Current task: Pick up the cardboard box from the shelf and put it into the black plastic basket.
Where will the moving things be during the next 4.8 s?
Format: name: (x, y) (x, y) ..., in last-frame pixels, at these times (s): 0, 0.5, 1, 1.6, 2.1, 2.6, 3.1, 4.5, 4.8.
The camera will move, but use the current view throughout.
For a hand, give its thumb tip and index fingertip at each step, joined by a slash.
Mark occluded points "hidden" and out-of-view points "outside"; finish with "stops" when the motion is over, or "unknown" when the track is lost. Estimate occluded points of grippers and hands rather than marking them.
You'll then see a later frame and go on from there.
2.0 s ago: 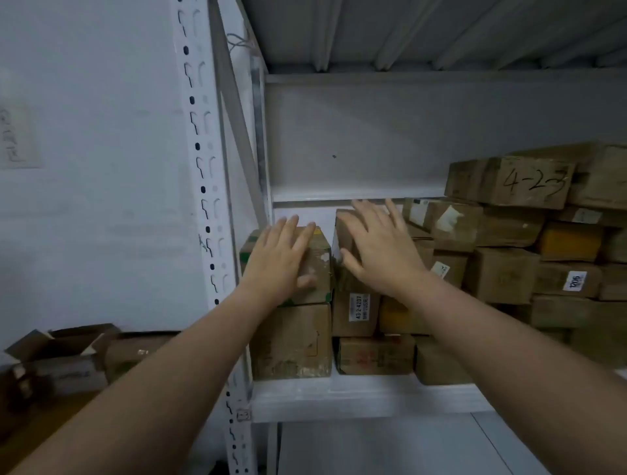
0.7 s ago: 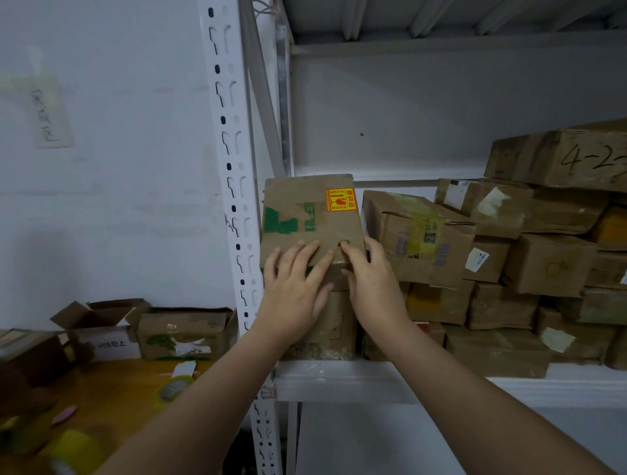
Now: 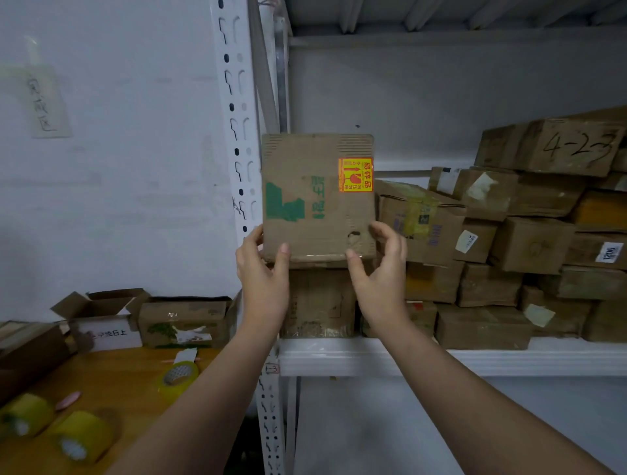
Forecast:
cardboard box with green print and yellow-red sticker: (318, 199) (337, 197) (388, 205) (531, 264) (587, 282) (566, 301) (581, 364) outside outside
left hand: (284, 241)/(266, 220) (247, 209)/(273, 196) (363, 251)/(339, 218) (557, 308)/(418, 246) (530, 307)/(490, 256) (516, 330)/(474, 296) (522, 376)/(496, 343) outside outside
right hand: (349, 250)/(368, 220) (376, 231)/(392, 212) (453, 245)/(441, 199) outside/(618, 258) outside outside/(618, 283) outside outside outside

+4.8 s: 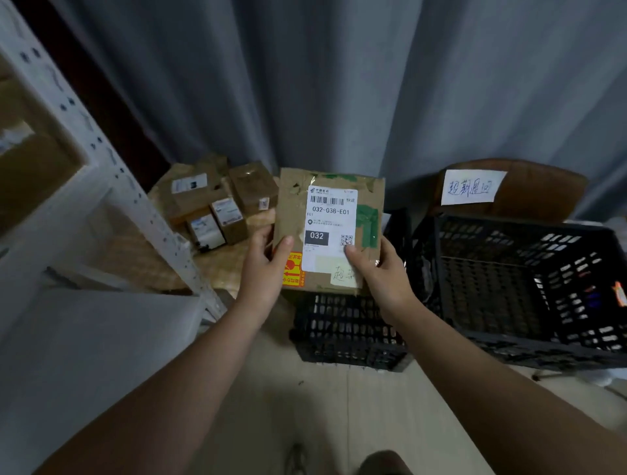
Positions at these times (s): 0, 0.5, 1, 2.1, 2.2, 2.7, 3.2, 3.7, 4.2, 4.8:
cardboard box with green print and yellow-red sticker: (329, 231) (361, 211) (350, 252) (340, 256) (341, 255) (341, 258) (341, 258) (341, 258) hidden hidden
left hand: (289, 237)/(281, 225) (342, 215)/(333, 210) (330, 277)/(324, 256) (332, 274)/(333, 255) (336, 276)/(332, 256) (332, 227)/(320, 213) (266, 197)/(246, 168) (30, 197)/outside unknown
right hand: (348, 251)/(358, 232) (377, 217)/(384, 213) (362, 256)/(369, 254) (355, 266)/(359, 266) (356, 262)/(363, 260) (354, 227)/(355, 219) (323, 168)/(320, 139) (148, 116)/(106, 61) unknown

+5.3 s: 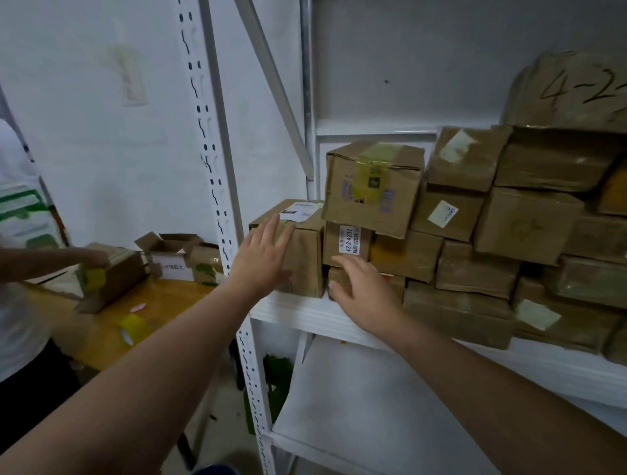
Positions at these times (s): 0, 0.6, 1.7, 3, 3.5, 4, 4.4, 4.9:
plain brown cardboard box with white label: (292, 245) (287, 237) (273, 238) (255, 340) outside outside outside hidden
left hand: (297, 267)/(291, 216) (284, 244)/(288, 222) (226, 240)/(231, 232) (203, 345)/(206, 311) outside/(412, 387) outside outside unknown
right hand: (331, 278)/(331, 251) (310, 263)/(327, 244) (296, 275)/(310, 258) (319, 359)/(318, 321) outside outside unknown

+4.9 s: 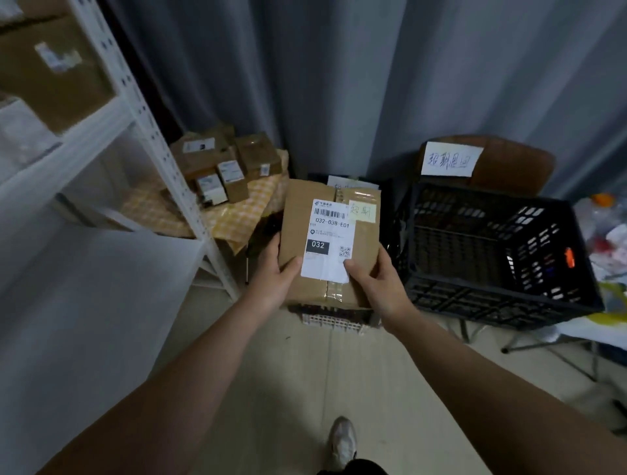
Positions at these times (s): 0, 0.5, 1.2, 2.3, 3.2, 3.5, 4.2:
plain brown cardboard box with white label: (329, 245) (345, 178) (361, 216) (331, 247) (322, 256) (322, 252) (337, 217)
left hand: (301, 255)/(287, 227) (325, 182)/(315, 167) (343, 218)/(338, 208) (321, 244)/(318, 230) (321, 271)/(323, 246) (320, 254)/(322, 241) (314, 202)/(304, 188)
right hand: (345, 261)/(364, 238) (356, 185)/(374, 177) (369, 219)/(387, 210) (342, 246)/(355, 242) (338, 254)/(340, 249) (337, 249)/(342, 247) (345, 189)/(343, 180)

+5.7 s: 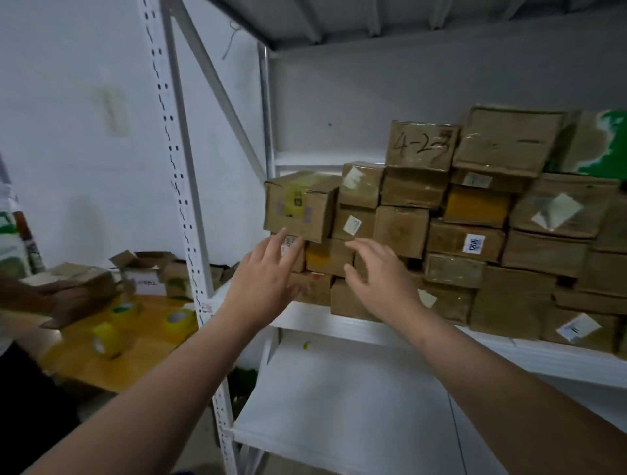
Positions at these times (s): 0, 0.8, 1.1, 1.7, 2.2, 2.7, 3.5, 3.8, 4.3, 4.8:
long Decathlon cardboard box with yellow tape: (302, 205) (294, 199) (278, 187) (223, 137) (193, 104) (212, 108) (259, 114) (262, 145) (250, 141) (258, 183)
left hand: (301, 287)/(296, 238) (282, 236)/(295, 183) (276, 227)/(275, 176) (219, 174)/(222, 150) (187, 147)/(203, 140) (206, 149)/(203, 118) (243, 146)/(247, 143) (243, 145)/(202, 123) (233, 149)/(201, 139) (244, 195)/(215, 181)
right hand: (346, 261)/(345, 238) (313, 202)/(327, 202) (299, 181)/(312, 198) (231, 202)/(286, 162) (227, 156)/(265, 131) (244, 158)/(273, 135) (285, 148)/(353, 139) (304, 145)/(360, 120) (299, 149)/(338, 123) (305, 192)/(358, 170)

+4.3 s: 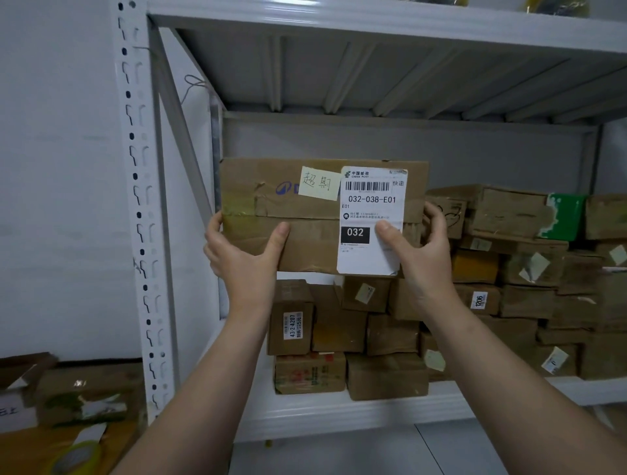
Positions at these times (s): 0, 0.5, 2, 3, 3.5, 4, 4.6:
long Decathlon cardboard box with yellow tape: (324, 215) (353, 266) outside outside outside outside outside
left hand: (286, 224)/(225, 209) (309, 281)/(253, 263) outside outside outside outside outside
right hand: (380, 225)/(416, 200) (414, 276)/(447, 247) unknown

